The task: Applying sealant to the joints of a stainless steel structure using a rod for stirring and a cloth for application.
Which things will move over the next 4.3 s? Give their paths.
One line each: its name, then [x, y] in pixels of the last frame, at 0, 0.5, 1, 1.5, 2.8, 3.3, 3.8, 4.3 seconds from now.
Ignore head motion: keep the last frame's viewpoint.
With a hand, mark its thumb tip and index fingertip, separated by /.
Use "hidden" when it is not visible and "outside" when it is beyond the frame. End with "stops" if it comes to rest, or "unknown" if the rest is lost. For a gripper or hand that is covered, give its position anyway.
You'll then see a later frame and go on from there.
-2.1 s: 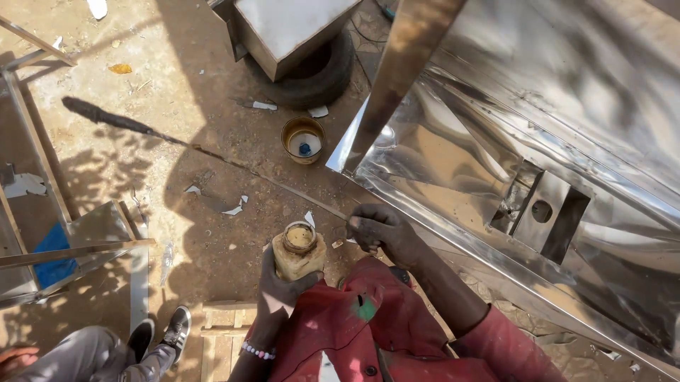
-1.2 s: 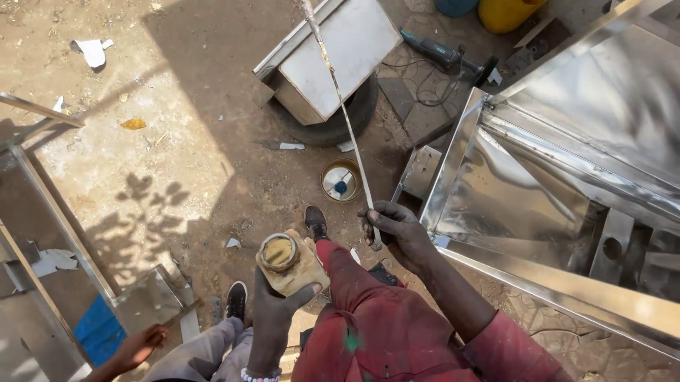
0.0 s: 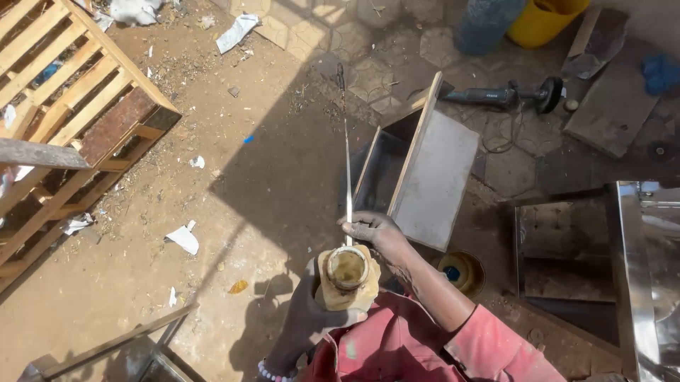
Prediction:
long thin metal rod with dark tip: [346, 149] [338, 42] outside outside outside outside outside [659, 50]
stained cream plastic sealant bottle: [347, 279] [311, 135] [290, 21] outside outside outside [642, 31] [627, 43]
left hand: [353, 300]/[341, 249] [316, 153]/[320, 124] [275, 36]/[301, 20] outside outside outside [636, 32]/[647, 28] [622, 45]/[629, 37]
right hand: [342, 218]/[340, 213] [313, 115]/[316, 116] [305, 30]/[309, 34] outside outside [668, 52]/[648, 63] [576, 90]/[572, 97] [573, 91]/[578, 98]

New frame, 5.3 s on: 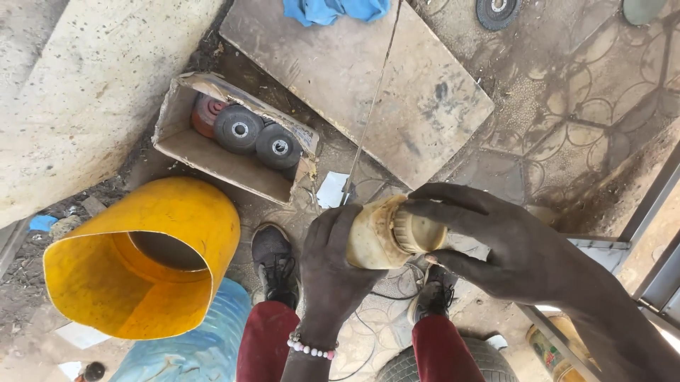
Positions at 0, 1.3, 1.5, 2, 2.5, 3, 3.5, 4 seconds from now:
long thin metal rod with dark tip: [378, 85] [391, 83] [376, 87] [387, 82] [379, 79] [408, 87] [398, 81] [391, 85]
stained cream plastic sealant bottle: [380, 233] [393, 230] [386, 233] [383, 226] [378, 225] [385, 229] stops
cream ribbed screw cap: [421, 226] [428, 162] [461, 168] [433, 220] [425, 219] [434, 226] [432, 223] [428, 221]
left hand: [391, 259]/[357, 206] [393, 255]/[365, 204] [387, 249]/[357, 200] [382, 247]/[361, 197] [389, 244]/[357, 196] [395, 247]/[367, 197] [384, 247]/[365, 194] [377, 245]/[366, 198]
right hand: [437, 261]/[411, 204] [425, 172]/[438, 155] [451, 179]/[480, 150] [435, 256]/[429, 197] [433, 247]/[417, 200] [454, 256]/[432, 216] [446, 251]/[428, 204] [442, 232]/[445, 217]

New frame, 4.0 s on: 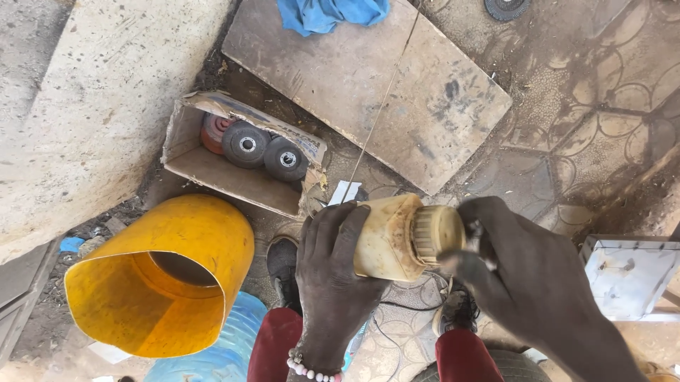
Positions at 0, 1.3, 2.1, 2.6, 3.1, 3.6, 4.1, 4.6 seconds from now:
long thin metal rod with dark tip: [388, 90] [374, 77] [364, 88] [350, 95] [380, 102] [367, 163] [242, 139] [252, 140]
stained cream plastic sealant bottle: [389, 238] [376, 230] [370, 236] [372, 239] [435, 208] [369, 171] [357, 175] [351, 177]
cream ribbed screw cap: [438, 233] [421, 220] [416, 230] [417, 231] [504, 214] [387, 185] [364, 191] [354, 193]
left hand: [383, 260]/[367, 211] [394, 250]/[351, 204] [378, 255]/[346, 213] [376, 259]/[340, 219] [380, 260]/[317, 206] [312, 257]/[279, 230] [273, 266]/[259, 257] [272, 241]/[258, 229]
right hand: [452, 245]/[457, 228] [408, 254]/[423, 189] [404, 263]/[432, 194] [397, 247]/[426, 205] [478, 220]/[482, 220] [373, 184]/[395, 168] [348, 203]/[389, 171] [415, 259]/[421, 242]

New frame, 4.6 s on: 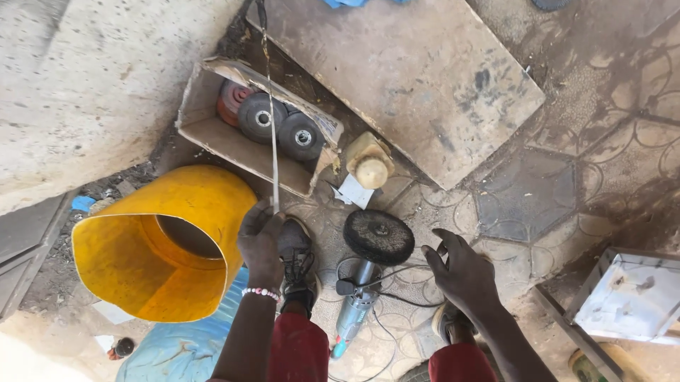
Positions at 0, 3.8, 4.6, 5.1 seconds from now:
long thin metal rod with dark tip: [271, 106] outside hidden hidden
left hand: [281, 215]/[269, 202] outside outside outside
right hand: [426, 249]/[434, 233] outside outside outside

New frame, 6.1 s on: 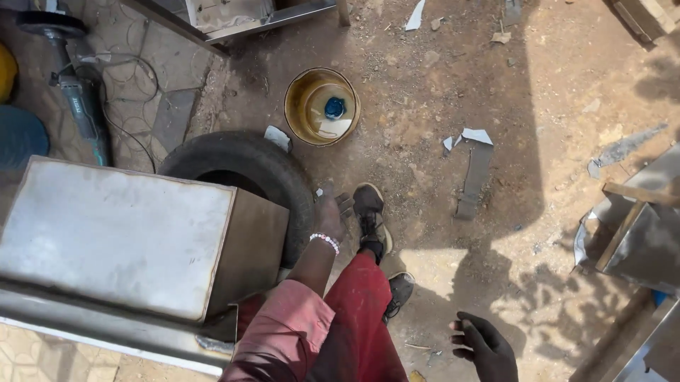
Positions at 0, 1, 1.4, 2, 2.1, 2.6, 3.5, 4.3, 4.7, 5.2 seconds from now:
small yellow-brown bucket: [322, 106] [398, 135] [511, 119] [499, 33] [427, 13] outside outside outside outside outside
small wet blue cloth: [335, 107] [401, 168] [421, 160] [488, 136] [449, 120] [356, 119] hidden hidden outside outside
left hand: [329, 182]/[340, 188] [400, 201]/[379, 200] [517, 202]/[460, 206] [472, 195]/[415, 181] [421, 182]/[380, 170] [148, 136]/[163, 138] outside/[20, 69] outside outside outside/[2, 144]
right hand: [466, 320]/[459, 314] [400, 169]/[386, 141] [483, 195]/[469, 178] [382, 109]/[397, 116] [326, 83]/[371, 110] [296, 104]/[284, 96] outside outside unknown

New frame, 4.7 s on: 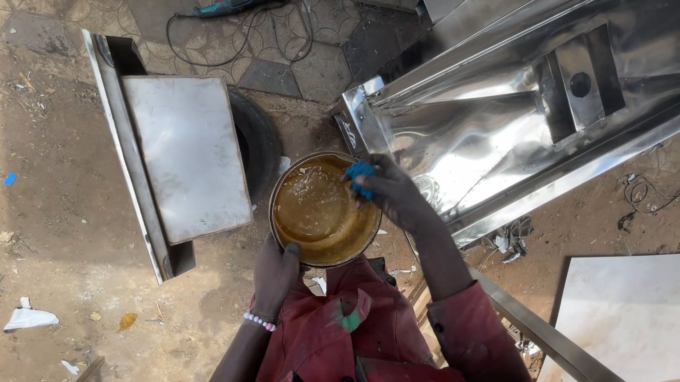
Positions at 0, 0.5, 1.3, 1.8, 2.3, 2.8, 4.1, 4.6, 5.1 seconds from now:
small yellow-brown bucket: [325, 209] [299, 220] [287, 223] [280, 231] [282, 230] [283, 224] [273, 230] [293, 215] [291, 224]
small wet blue cloth: [360, 178] [372, 144] [387, 103] [371, 107] [374, 112] [380, 117] [385, 119] [388, 110] [388, 128]
left hand: [293, 247]/[291, 240] [271, 265]/[270, 256] [259, 266]/[259, 263] [256, 273]/[256, 269] [257, 272]/[257, 265] [260, 267]/[261, 262] [252, 274]/[254, 271] [267, 257]/[268, 254] [266, 267]/[267, 266]
right hand: [357, 179]/[358, 161] [397, 87]/[396, 77] [388, 106]/[385, 101] [372, 109]/[372, 107] [379, 115]/[377, 117] [378, 114]/[379, 115] [380, 116]/[380, 109] [386, 114]/[387, 108] [387, 124]/[382, 118]

